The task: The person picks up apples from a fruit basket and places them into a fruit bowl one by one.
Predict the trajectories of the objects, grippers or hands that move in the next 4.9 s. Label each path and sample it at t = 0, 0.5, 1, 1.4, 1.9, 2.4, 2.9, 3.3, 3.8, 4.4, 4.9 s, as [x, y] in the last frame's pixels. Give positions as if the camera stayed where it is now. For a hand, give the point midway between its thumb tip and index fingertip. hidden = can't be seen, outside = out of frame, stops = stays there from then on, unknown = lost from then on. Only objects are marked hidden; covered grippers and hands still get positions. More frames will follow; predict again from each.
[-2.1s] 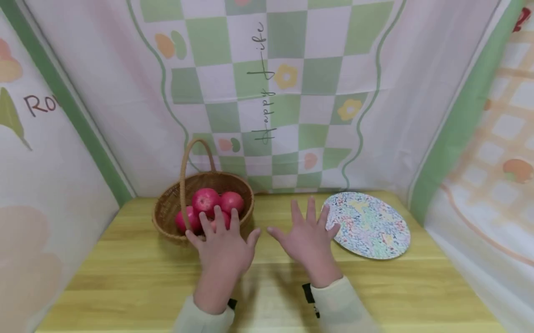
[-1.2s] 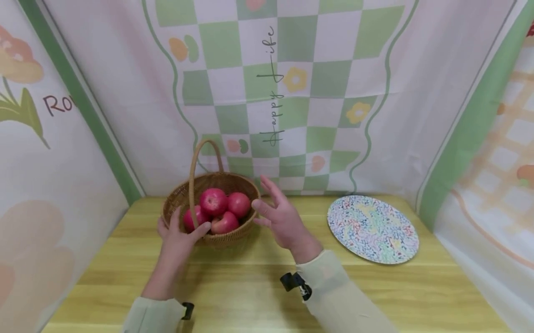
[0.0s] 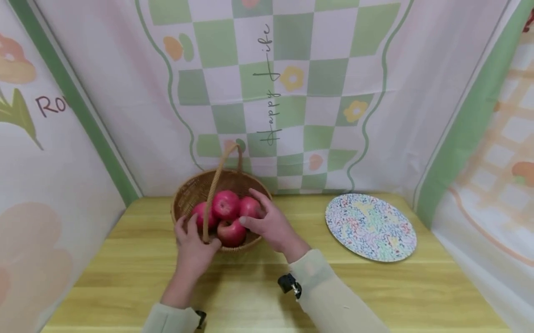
wicker basket with handle: [221, 207] [231, 208] [242, 211] [245, 214] [246, 214] [242, 214] stops
red apple: [226, 204] [226, 204] [239, 206] [243, 211] [246, 210] [260, 207] [283, 203] [305, 202] [336, 205] [365, 207] [375, 205]
left hand: [218, 227] [225, 226] [238, 230] [242, 231] [241, 231] [238, 230] stops
right hand: [256, 203] [261, 206] [261, 203] [254, 207] [253, 213] [266, 201] [296, 195] [319, 195] [357, 189] [382, 197] [390, 195]

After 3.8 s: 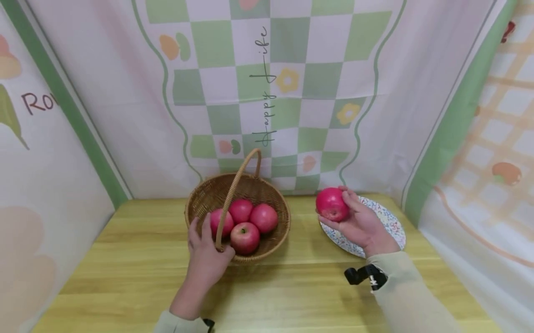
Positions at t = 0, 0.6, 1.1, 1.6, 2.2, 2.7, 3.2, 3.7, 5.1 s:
red apple: [333, 204] [359, 207] [368, 204] [359, 203] [350, 201] stops
left hand: [229, 231] [229, 230] [229, 230] [230, 230] [230, 230] [230, 229] [229, 230] [230, 230] [241, 234]
right hand: [350, 189] [374, 197] [381, 195] unknown

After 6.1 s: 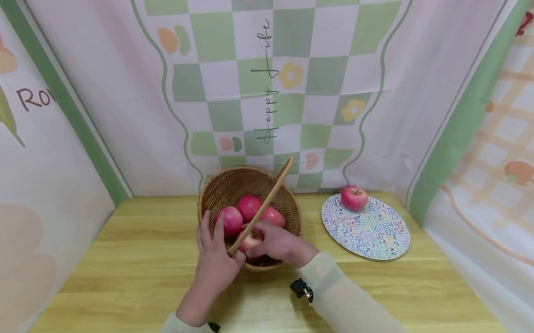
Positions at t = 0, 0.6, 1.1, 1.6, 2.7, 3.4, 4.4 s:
red apple with yellow patch: [251, 242] [250, 246] [250, 247] [251, 246] [259, 238] [270, 234] [360, 222]
right hand: [253, 243] [253, 246] [252, 247] [253, 243] [262, 233] [274, 231] [362, 214]

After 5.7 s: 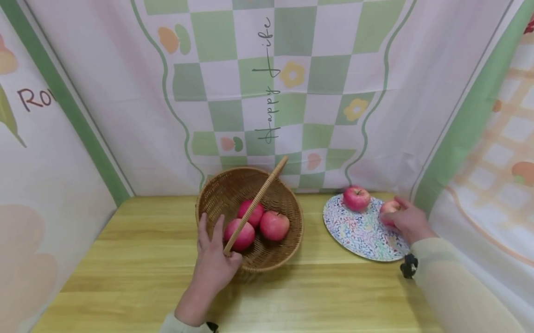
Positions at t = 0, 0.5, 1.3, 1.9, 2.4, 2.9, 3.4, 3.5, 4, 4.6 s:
red apple: [275, 226] [275, 226] [275, 226] [275, 226] [273, 227] [269, 229] [263, 238] [261, 239] stops
right hand: [400, 207] [411, 202] [359, 188] [297, 205] [286, 214] [276, 218] [268, 232] [266, 234] [261, 241] [262, 239]

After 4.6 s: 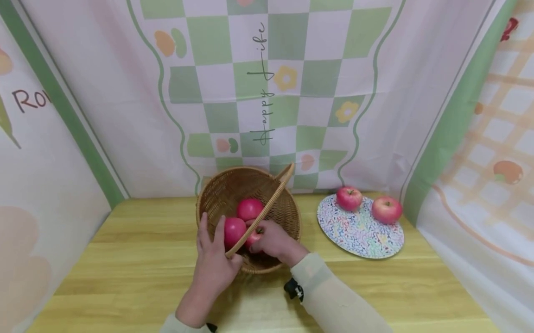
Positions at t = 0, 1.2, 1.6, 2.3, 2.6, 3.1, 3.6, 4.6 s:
red apple: [255, 238] [260, 231] [263, 232] [286, 239] [304, 242] [346, 236] [366, 229] [348, 223]
right hand: [258, 239] [265, 226] [268, 227] [291, 238] [310, 242] [351, 232] [367, 223] [352, 216]

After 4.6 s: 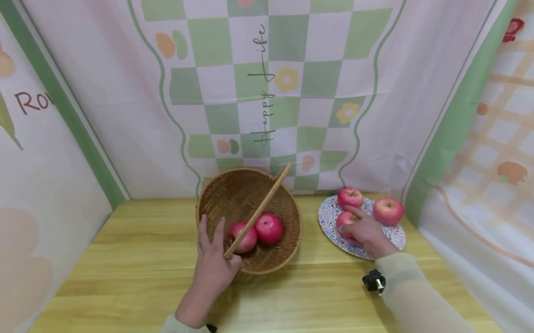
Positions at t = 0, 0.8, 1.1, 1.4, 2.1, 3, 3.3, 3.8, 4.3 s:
red apple: [349, 225] [338, 222] stops
right hand: [353, 217] [348, 214] [354, 213] [357, 204] [284, 221] [251, 233] [248, 233] [243, 231] [243, 231]

